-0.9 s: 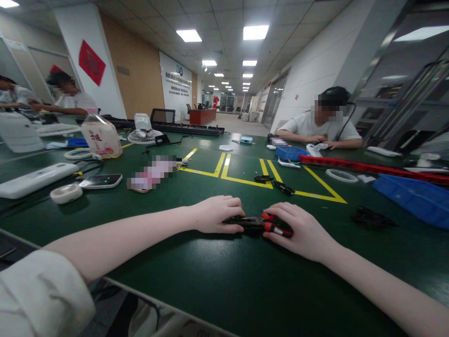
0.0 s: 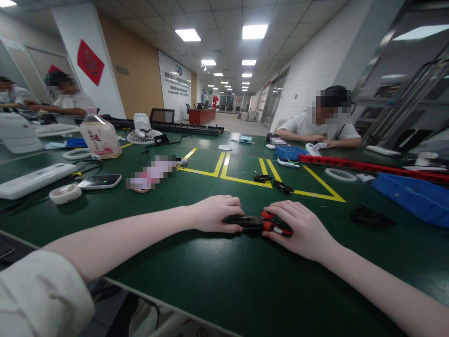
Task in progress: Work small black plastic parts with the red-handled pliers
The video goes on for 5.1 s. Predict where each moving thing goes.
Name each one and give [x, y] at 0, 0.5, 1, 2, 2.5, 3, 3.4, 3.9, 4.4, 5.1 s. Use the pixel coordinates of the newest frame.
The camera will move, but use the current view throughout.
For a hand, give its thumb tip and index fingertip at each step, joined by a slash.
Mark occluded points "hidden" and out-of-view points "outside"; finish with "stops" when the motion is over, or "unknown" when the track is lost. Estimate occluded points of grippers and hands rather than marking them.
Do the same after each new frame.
red-handled pliers: [269, 223] [268, 222] [267, 222] [270, 223] [271, 220] [276, 214] [273, 215] [275, 212] [274, 213] [269, 219]
small black plastic part: [240, 223] [241, 223] [240, 222] [241, 229] [245, 229] [245, 229] [248, 232] [243, 219] [236, 216] [233, 217]
left hand: [240, 230]/[243, 218] [239, 230]/[243, 218] [240, 229]/[245, 216] [243, 225]/[243, 214] [241, 214]/[250, 206] [233, 213]/[254, 208] [238, 229]/[256, 224] [241, 226]/[239, 220] [235, 217]/[225, 217] [234, 217]/[232, 213]
right hand: [265, 231]/[264, 212] [265, 231]/[263, 213] [265, 229]/[265, 214] [266, 230]/[267, 210] [267, 228]/[269, 208] [271, 222]/[272, 204] [270, 222]/[270, 204] [272, 218]/[272, 203] [271, 220]/[270, 204] [267, 227]/[267, 212]

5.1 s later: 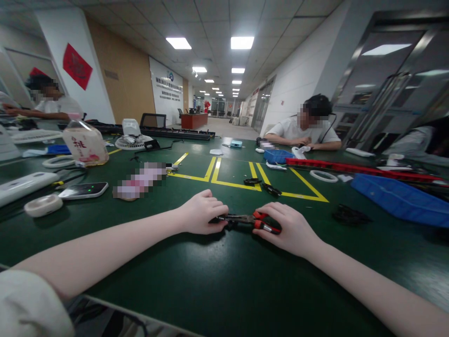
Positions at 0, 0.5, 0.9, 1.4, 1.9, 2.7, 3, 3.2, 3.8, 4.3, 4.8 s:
small black plastic part: [223, 221] [231, 225] [231, 224] [231, 225] [232, 225] stops
left hand: [224, 221]/[223, 217] [226, 227]/[234, 220] [226, 228]/[234, 220] [226, 228]/[234, 221] [227, 227]/[234, 220] [226, 222]/[234, 219] [224, 221]/[231, 221] stops

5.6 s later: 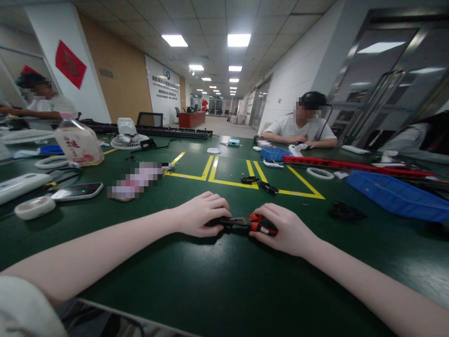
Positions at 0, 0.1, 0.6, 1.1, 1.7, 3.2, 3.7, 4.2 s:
red-handled pliers: [255, 224] [255, 224] [255, 225] [255, 224] [256, 222] [258, 212] stops
small black plastic part: [224, 224] [222, 224] [218, 224] [217, 225] [217, 225] [218, 211] stops
left hand: [221, 227]/[229, 219] [222, 230]/[230, 217] [224, 237]/[220, 219] [225, 238]/[218, 222] [225, 235]/[216, 222] [225, 217]/[231, 200] [225, 219]/[231, 202] [226, 221]/[233, 203]
right hand: [252, 232]/[253, 218] [252, 232]/[253, 218] [253, 233]/[253, 219] [252, 233]/[252, 217] [252, 232]/[253, 216] [255, 220]/[255, 206] stops

